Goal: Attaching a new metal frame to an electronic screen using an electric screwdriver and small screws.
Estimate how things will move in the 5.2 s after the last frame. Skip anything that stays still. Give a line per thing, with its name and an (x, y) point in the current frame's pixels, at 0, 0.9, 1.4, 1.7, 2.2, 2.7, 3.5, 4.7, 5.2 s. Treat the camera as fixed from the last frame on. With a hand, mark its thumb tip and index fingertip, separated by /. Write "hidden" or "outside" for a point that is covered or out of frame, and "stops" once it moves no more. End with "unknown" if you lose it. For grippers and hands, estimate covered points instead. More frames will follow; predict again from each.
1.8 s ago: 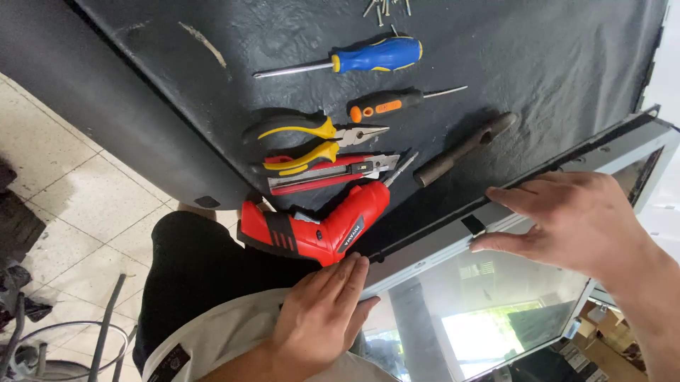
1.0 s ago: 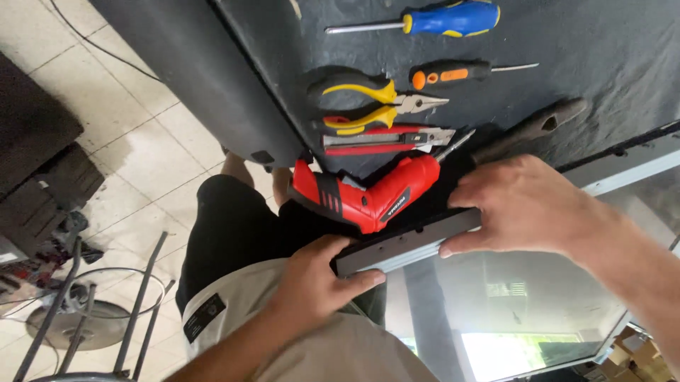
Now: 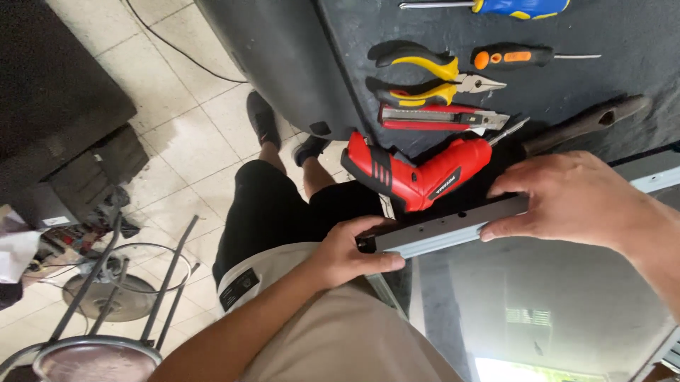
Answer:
screen panel with metal frame: (531, 297) (509, 284) (504, 267) stops
red electric screwdriver: (425, 178) (431, 170) (360, 336) (364, 364) (362, 358) (373, 369) (387, 361) (411, 359) (412, 360)
left hand: (400, 261)/(401, 229) (405, 208)/(434, 143) (358, 365)/(341, 313) outside/(339, 345) outside/(338, 338) outside/(350, 351) (380, 381)/(365, 341) (398, 369)/outside (402, 369)/outside
right hand: (486, 238)/(493, 197) (395, 286)/(402, 279) (388, 287)/(360, 285) (383, 282)/(342, 262) (375, 276)/(345, 265) (373, 281)/(346, 265) (373, 272)/(353, 276) (467, 309)/(431, 285) (469, 306)/(425, 291)

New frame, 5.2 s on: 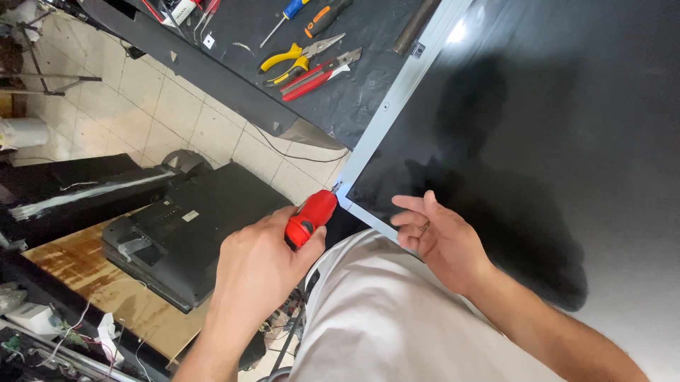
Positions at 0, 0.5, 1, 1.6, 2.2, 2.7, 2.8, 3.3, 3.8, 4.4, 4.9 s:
red electric screwdriver: (311, 216) (312, 215) (309, 243) (330, 261) (321, 260) (326, 226) (320, 212) (319, 185) (328, 164) (351, 132) (355, 127)
left hand: (317, 231)/(292, 242) (317, 231)/(291, 245) (305, 270)/(301, 245) (321, 290)/(324, 256) (306, 279)/(319, 263) (330, 255)/(313, 214) (323, 241)/(304, 203) (321, 212)/(310, 183) (333, 187)/(314, 159) (359, 155)/(340, 132) (365, 146)/(322, 151)
right hand: (431, 195)/(395, 201) (423, 202)/(404, 187) (422, 189)/(388, 196) (419, 203)/(393, 204) (410, 216)/(384, 223) (372, 139)/(360, 154) (371, 125)/(354, 144) (372, 114)/(340, 125) (371, 113)/(345, 100) (376, 121)/(344, 114) (405, 193)/(385, 172)

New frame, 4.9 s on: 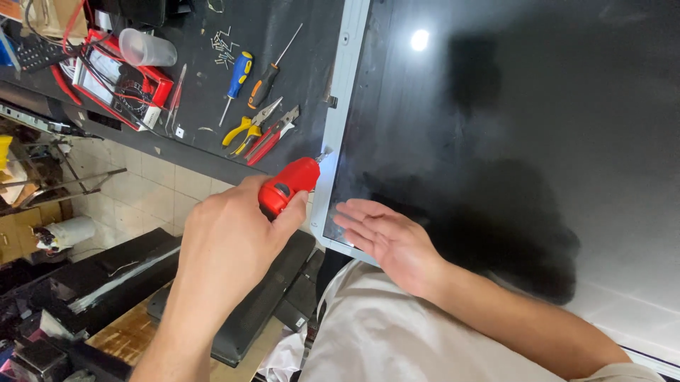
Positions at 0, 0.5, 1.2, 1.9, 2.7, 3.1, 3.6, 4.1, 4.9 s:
red electric screwdriver: (290, 184) (289, 183) (287, 183) (286, 183) (308, 251) (301, 250) (267, 149) (275, 68) (302, 37)
left hand: (301, 199)/(269, 211) (299, 195)/(267, 210) (295, 195)/(265, 211) (293, 194)/(265, 209) (298, 279)/(302, 264) (292, 274)/(296, 264) (273, 174)/(252, 150) (277, 78)/(241, 118) (306, 35)/(245, 83)
right hand: (366, 222)/(347, 205) (374, 215)/(355, 204) (368, 228)/(353, 218) (366, 233)/(358, 225) (379, 194)/(370, 196) (381, 188)/(371, 193) (329, 71)/(315, 78) (333, 52)/(317, 36) (359, 160)/(342, 130)

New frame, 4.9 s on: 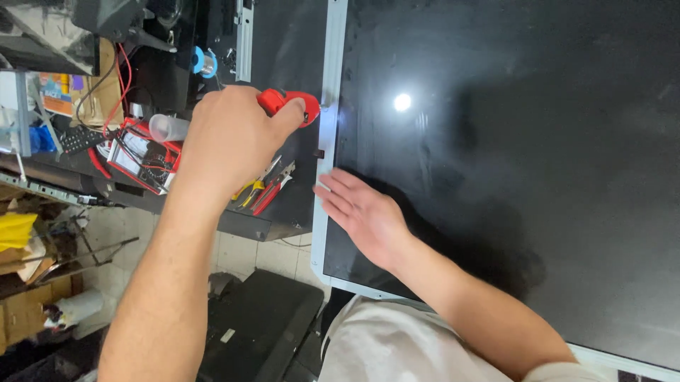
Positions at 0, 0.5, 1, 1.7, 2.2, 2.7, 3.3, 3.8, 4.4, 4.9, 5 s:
screen panel with metal frame: (505, 164) (505, 164) (505, 164) (505, 164) (505, 164) (505, 164) (505, 164) (505, 164) (505, 164) (543, 183) (538, 180)
red electric screwdriver: (291, 105) (269, 117) (267, 119) (275, 124) (281, 123) (283, 131) (417, 303) (421, 303) (380, 213) (278, 99) (272, 93)
small metal screw: hidden hidden hidden hidden hidden hidden (474, 226) (484, 240) (493, 170) (374, 50) (363, 44)
left hand: (294, 103)/(252, 139) (273, 110)/(244, 151) (272, 108)/(249, 146) (276, 109)/(258, 166) (281, 112)/(264, 171) (291, 129)/(274, 142) (413, 329)/(413, 301) (410, 317)/(413, 307) (372, 225)/(374, 230) (261, 107)/(268, 138) (254, 101)/(260, 133)
right hand: (346, 194)/(332, 173) (459, 276)/(440, 251) (466, 302)/(450, 273) (506, 264)/(479, 251) (497, 255)/(491, 257) (485, 247)/(475, 235) (493, 230)/(476, 220) (494, 238)/(476, 236) (510, 127)/(438, 153) outside outside

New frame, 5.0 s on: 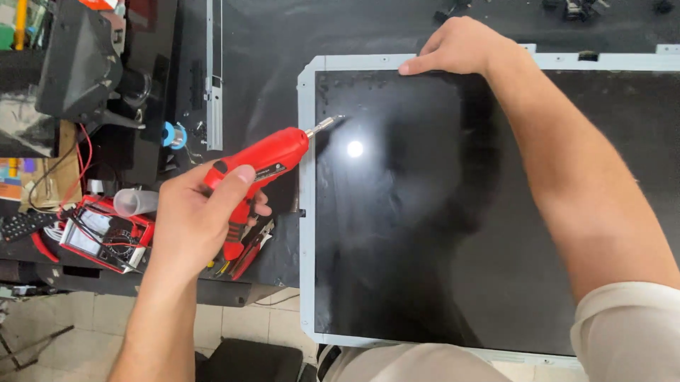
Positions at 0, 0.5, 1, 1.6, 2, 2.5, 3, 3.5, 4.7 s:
screen panel with metal frame: (489, 210) (464, 208) stops
red electric screwdriver: (263, 161) (254, 104) (259, 90) (262, 88) (257, 90) stops
small metal screw: (341, 117) (307, 80) stops
left hand: (248, 169)/(254, 197) (253, 108)/(246, 137) (261, 88)/(259, 111) (262, 87)/(259, 114) (255, 87)/(253, 113) stops

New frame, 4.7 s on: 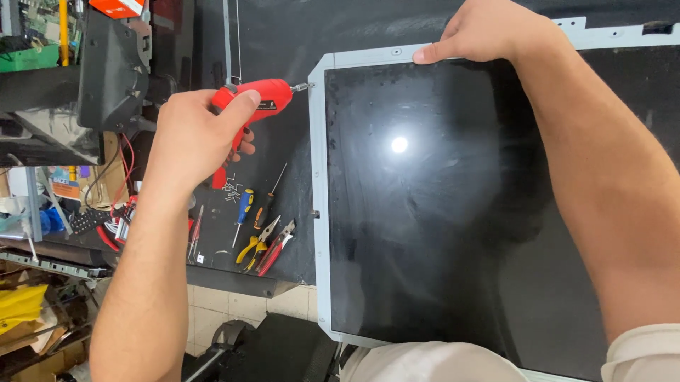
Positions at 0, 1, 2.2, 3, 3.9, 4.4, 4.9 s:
screen panel with metal frame: (497, 212) (495, 213) (495, 211) (491, 210) (519, 211) stops
red electric screwdriver: (253, 101) (256, 86) (269, 80) (279, 73) (272, 62) (269, 67) (277, 65)
left hand: (251, 99)/(251, 130) (255, 76)/(246, 117) (270, 70)/(240, 108) (277, 66)/(255, 109) (269, 60)/(252, 97) (264, 63)/(248, 100) (274, 65)/(251, 104)
right hand: (415, 58)/(445, 58) (415, 59)/(444, 54) (413, 59)/(443, 52) (410, 63)/(439, 54) (603, 13)/outside (533, 137)/(526, 117) (399, 249)/(377, 239)

